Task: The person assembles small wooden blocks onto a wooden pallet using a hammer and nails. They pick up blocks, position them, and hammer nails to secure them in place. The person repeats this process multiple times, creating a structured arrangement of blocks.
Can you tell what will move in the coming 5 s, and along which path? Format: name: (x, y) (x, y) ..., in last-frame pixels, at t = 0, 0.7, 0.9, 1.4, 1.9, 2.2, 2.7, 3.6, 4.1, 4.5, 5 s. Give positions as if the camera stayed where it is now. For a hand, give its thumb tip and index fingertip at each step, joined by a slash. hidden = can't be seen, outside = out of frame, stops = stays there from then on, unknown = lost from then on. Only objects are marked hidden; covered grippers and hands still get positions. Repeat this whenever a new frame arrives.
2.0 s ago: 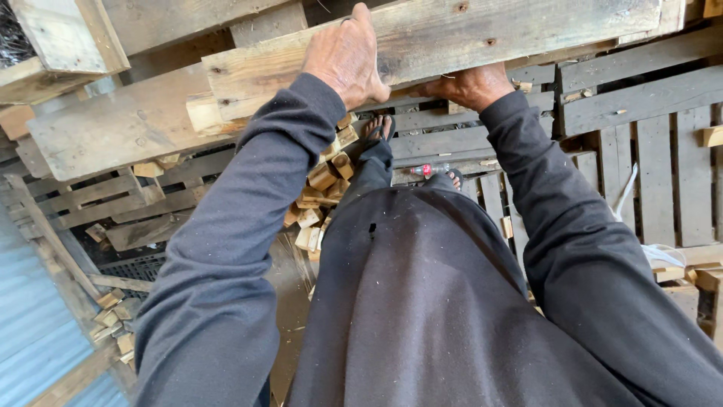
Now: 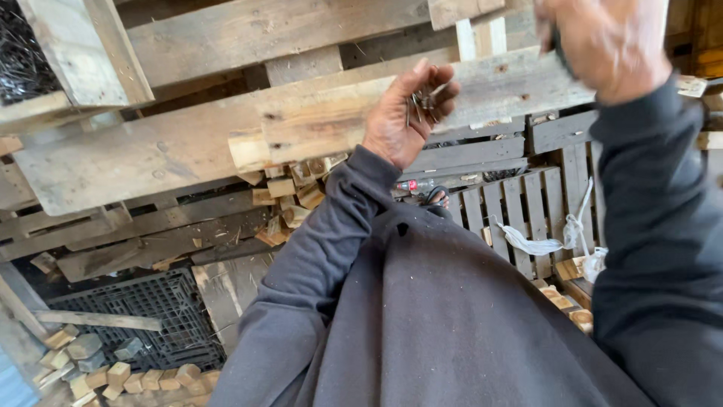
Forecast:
claw hammer: (561, 45) (515, 157) (504, 155) (492, 164) (499, 165) (552, 167) (710, 250) (671, 178) (672, 181) (538, 129) (523, 138)
handful of nails: (421, 105) (424, 132) (422, 121) (437, 95) (457, 81) (467, 86) hidden hidden hidden hidden hidden
left hand: (416, 67)/(429, 74) (415, 105)/(419, 116) (428, 88)/(424, 97) (449, 84)/(455, 80) (468, 88)/(470, 78) (473, 92)/(477, 81) (449, 50)/(451, 36) (413, 29)/(411, 30) (408, 30)/(407, 32) (406, 29)/(406, 26) (413, 28)/(416, 30)
right hand: (551, 30)/(547, 13) (509, 227)/(505, 219) (495, 224)/(492, 216) (475, 222)/(474, 219) (486, 224)/(484, 224) (520, 234)/(512, 222) (629, 274)/(616, 229) (662, 221)/(630, 215) (664, 215)/(629, 217) (555, 188)/(549, 195) (538, 186)/(532, 197)

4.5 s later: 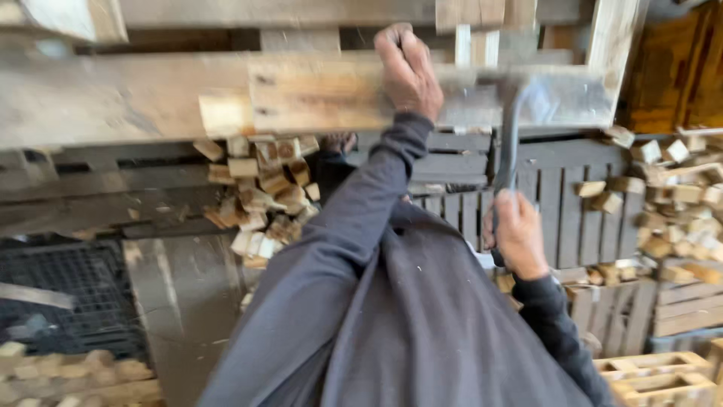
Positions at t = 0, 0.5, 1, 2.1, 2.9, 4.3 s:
claw hammer: (508, 147) (495, 152) (505, 145) (518, 195) (535, 174) (472, 165)
left hand: (409, 29)/(408, 27) (415, 30)/(417, 33) (405, 18)/(412, 31) (440, 119)/(445, 109) (407, 34)/(404, 26) (398, 29)/(397, 26)
right hand: (516, 202)/(509, 208) (502, 198)/(495, 207) (492, 206)/(479, 211) (485, 242)/(478, 234) (521, 237)/(504, 238) (497, 220)/(488, 227)

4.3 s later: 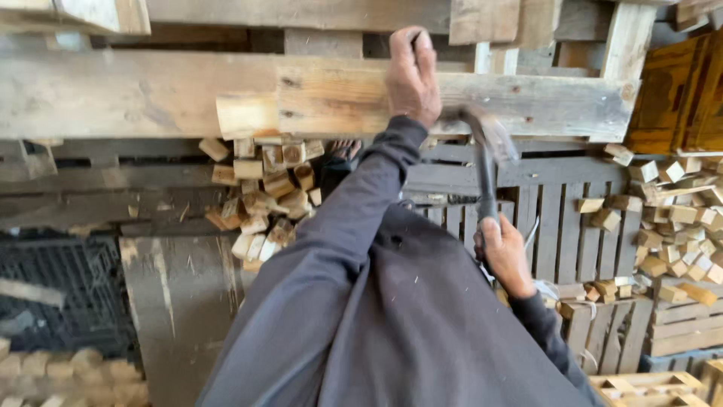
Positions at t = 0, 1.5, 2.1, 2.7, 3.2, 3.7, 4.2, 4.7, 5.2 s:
claw hammer: (486, 175) hidden hidden hidden hidden outside outside (477, 71) (396, 122)
small pale wooden block: (247, 115) (248, 106) (280, 99) hidden hidden hidden hidden hidden hidden
handful of nails: hidden hidden hidden hidden hidden (283, 141) (307, 114) (309, 132) (291, 127)
left hand: (422, 41)/(421, 37) (264, 134)/(230, 71) (308, 128)/(288, 73) (283, 96)/(275, 85) (281, 94)/(269, 84) (261, 129)/(268, 115) (287, 91)/(299, 78) (297, 115)/(298, 110) (287, 110)/(293, 108)

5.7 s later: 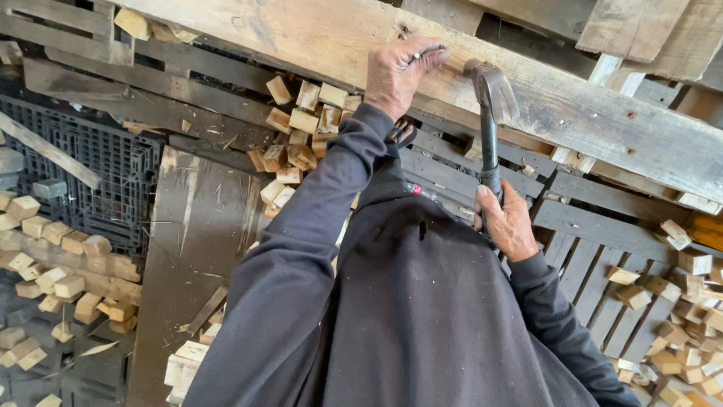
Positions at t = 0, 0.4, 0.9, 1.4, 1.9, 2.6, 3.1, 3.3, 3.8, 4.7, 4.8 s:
claw hammer: (489, 133) (493, 138) (504, 138) (529, 122) (543, 107) (668, 166) (689, 177) (680, 98) (509, 87) (491, 122) (493, 121)
handful of nails: (427, 52) (403, 37) (425, 51) (437, 60) hidden hidden hidden hidden hidden (398, 31) (400, 29)
left hand: (443, 54)/(443, 44) (428, 43)/(430, 35) (442, 57)/(442, 52) (447, 64)/(449, 50) outside outside/(386, 7) outside/(383, 8) (382, 1)/(382, 10) (378, 2)/(374, 2) (408, 28)/(407, 17) (413, 27)/(411, 13)
right hand: (479, 187)/(478, 192) (485, 189)/(485, 192) (491, 190)/(490, 193) (503, 187)/(501, 186) (523, 187)/(516, 184) (612, 176)/(585, 177) (612, 166)/(578, 173) (621, 143)/(586, 159) (516, 148)/(513, 161) (488, 175)/(489, 178) (492, 173)/(492, 179)

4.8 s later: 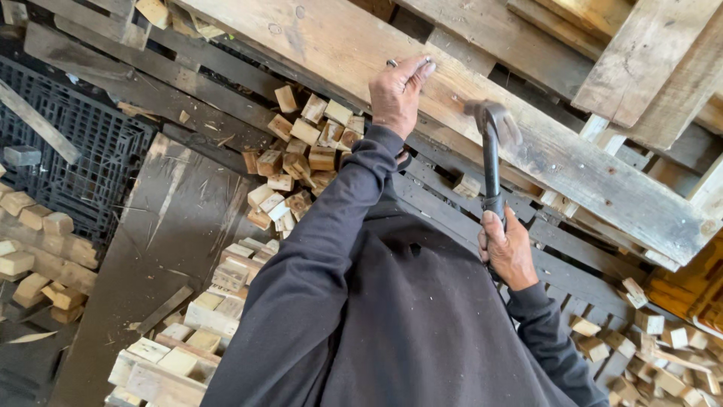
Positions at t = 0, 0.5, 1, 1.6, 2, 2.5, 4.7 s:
weathered wooden plank: (554, 156) (554, 156) (554, 156) (554, 156) (554, 156) (554, 156) (627, 345)
claw hammer: (491, 164) (487, 124) (512, 117) (575, 94) (487, 130) (475, 125) hidden
left hand: (432, 68)/(433, 55) (435, 80)/(435, 60) (414, 125)/(429, 62) (410, 119)/(426, 59) (414, 118)/(427, 58) (413, 122)/(426, 64) outside
right hand: (485, 211)/(484, 217) (495, 184)/(492, 192) (531, 176)/(523, 183) (573, 189)/(563, 181) (503, 157)/(497, 180) (500, 170)/(494, 190) (496, 337)/(537, 364)

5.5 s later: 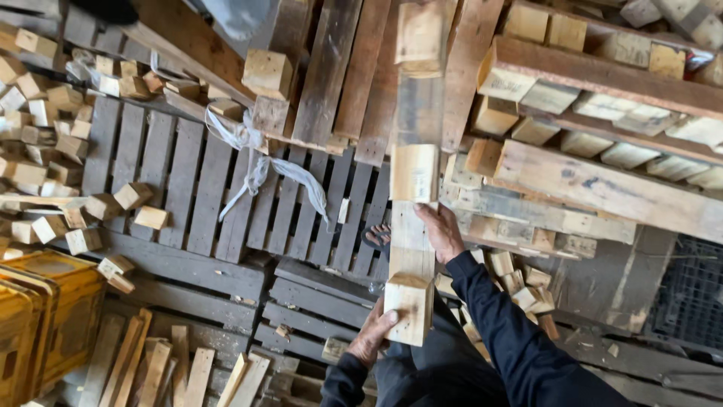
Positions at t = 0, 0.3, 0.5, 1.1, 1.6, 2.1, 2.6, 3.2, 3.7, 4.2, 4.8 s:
weathered wooden plank: (416, 187) (447, 90) (466, 27) (467, 30) (476, 18) outside (476, 1) (446, 24) hidden hidden hidden
small pale wooden block: (407, 311) (428, 197) (443, 120) (452, 110) (455, 106) (463, 91) (468, 78) (447, 93) hidden hidden hidden
left hand: (394, 312)/(400, 293) (414, 218)/(398, 209) (422, 148)/(433, 143) (457, 132)/(430, 133) (453, 105)/(434, 94) (466, 91)/(444, 74) (452, 67)/(433, 60) (360, 218)/(367, 218) outside outside outside
right hand: (418, 205)/(413, 202) (439, 122)/(437, 120) (458, 96)/(464, 91) (452, 158)/(462, 166) (448, 146)/(469, 135) (472, 132)/(489, 123) (475, 108)/(494, 93) (355, 245)/(351, 230) outside outside outside

